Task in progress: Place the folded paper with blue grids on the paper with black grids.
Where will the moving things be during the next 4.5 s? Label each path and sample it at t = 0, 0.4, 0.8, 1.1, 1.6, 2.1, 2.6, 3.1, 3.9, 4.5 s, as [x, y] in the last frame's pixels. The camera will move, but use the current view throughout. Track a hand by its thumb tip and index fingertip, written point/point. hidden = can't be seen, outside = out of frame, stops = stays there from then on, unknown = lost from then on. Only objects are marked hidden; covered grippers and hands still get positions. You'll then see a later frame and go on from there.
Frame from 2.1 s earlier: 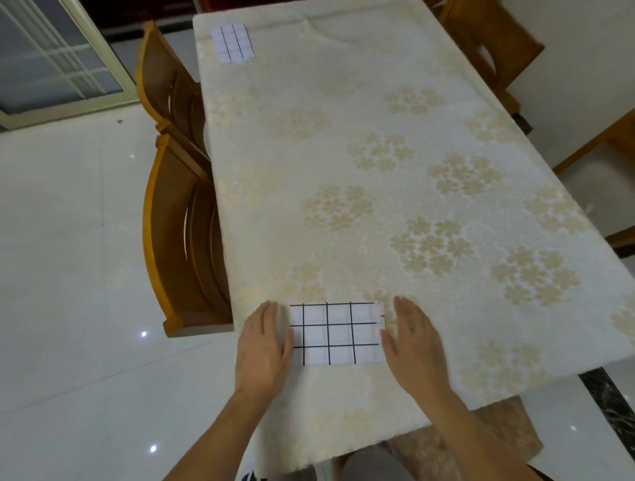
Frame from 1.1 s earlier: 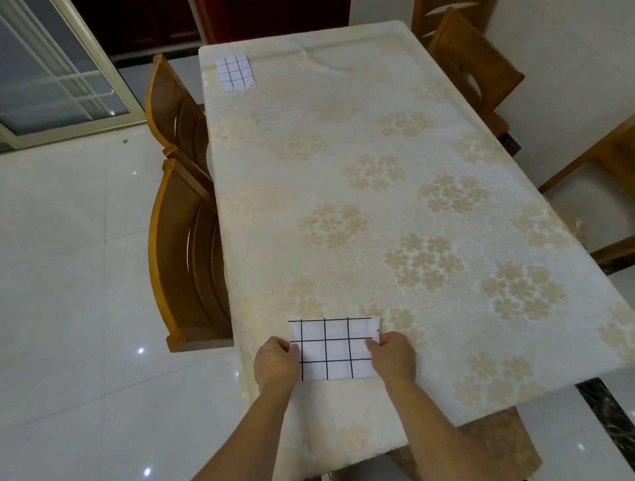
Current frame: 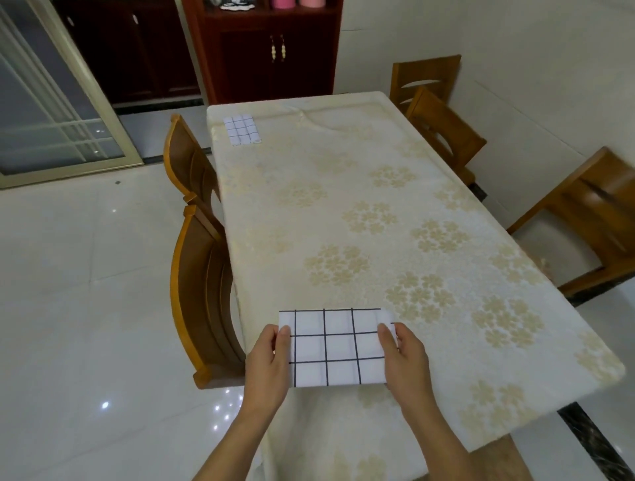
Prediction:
folded white paper with dark blue grid: [336, 347] [344, 395] outside outside outside outside outside outside outside [73, 74]
left hand: [286, 330]/[291, 347] [282, 393]/[293, 409] outside outside outside outside outside outside outside [43, 71]/[45, 81]
right hand: [381, 321]/[383, 346] [384, 355]/[382, 371] [322, 413]/[323, 427] outside outside outside outside [22, 242]/[20, 258] [27, 131]/[23, 143] [111, 72]/[107, 79]

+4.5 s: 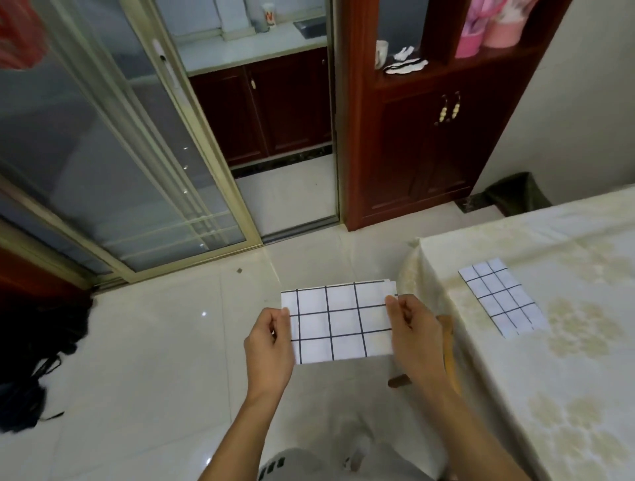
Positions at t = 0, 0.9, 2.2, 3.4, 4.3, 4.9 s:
folded white paper with dark blue grid: [340, 321] [450, 220] [519, 286] [517, 285] [510, 291] [506, 291]
left hand: [285, 311]/[290, 330] [420, 191]/[419, 200] [503, 256]/[498, 254] [474, 285]/[500, 273] [462, 292]/[481, 281] [457, 292]/[477, 281]
right hand: [392, 299]/[390, 318] [500, 227]/[489, 246] [558, 318]/[548, 323] [493, 310]/[529, 307] [480, 313]/[514, 314] [474, 315]/[505, 318]

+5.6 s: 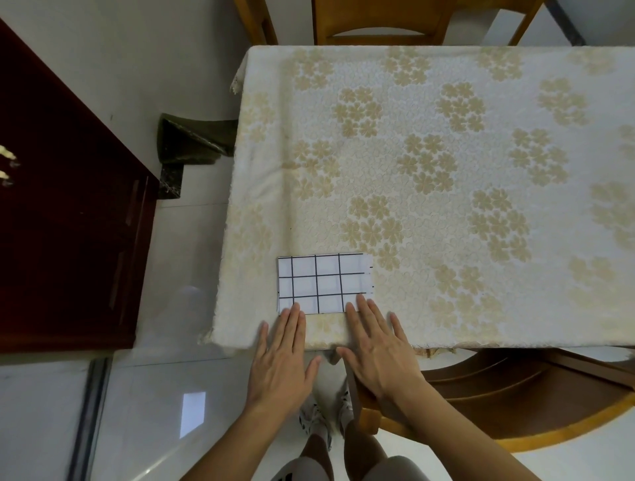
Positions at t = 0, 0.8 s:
left hand: [319, 357]/[297, 321] [314, 344]/[292, 318]

